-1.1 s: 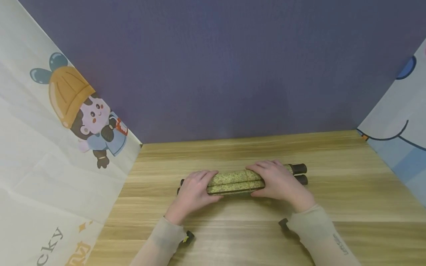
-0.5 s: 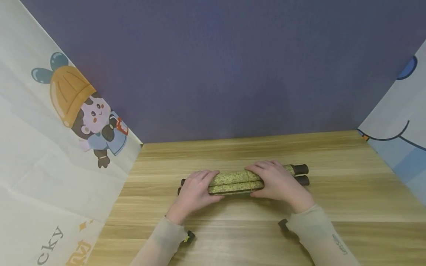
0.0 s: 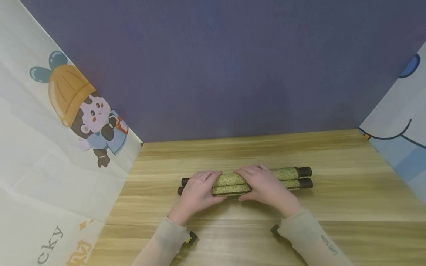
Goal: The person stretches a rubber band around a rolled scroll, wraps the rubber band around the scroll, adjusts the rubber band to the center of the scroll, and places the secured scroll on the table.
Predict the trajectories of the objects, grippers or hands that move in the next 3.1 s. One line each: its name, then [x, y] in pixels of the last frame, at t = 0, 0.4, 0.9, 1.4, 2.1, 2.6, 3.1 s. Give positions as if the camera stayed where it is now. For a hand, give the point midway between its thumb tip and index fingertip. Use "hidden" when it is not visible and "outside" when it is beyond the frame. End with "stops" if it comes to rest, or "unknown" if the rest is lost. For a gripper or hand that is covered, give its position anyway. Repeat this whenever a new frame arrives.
bundle of yellow-gold patterned scrolls: [244, 182] [244, 182] [243, 182] [243, 182] [240, 165] [241, 158] hidden
left hand: [225, 187] [225, 187] [224, 187] [223, 187] [214, 169] [214, 161] unknown
right hand: [240, 186] [242, 186] [244, 185] [245, 185] [269, 166] [268, 157] unknown

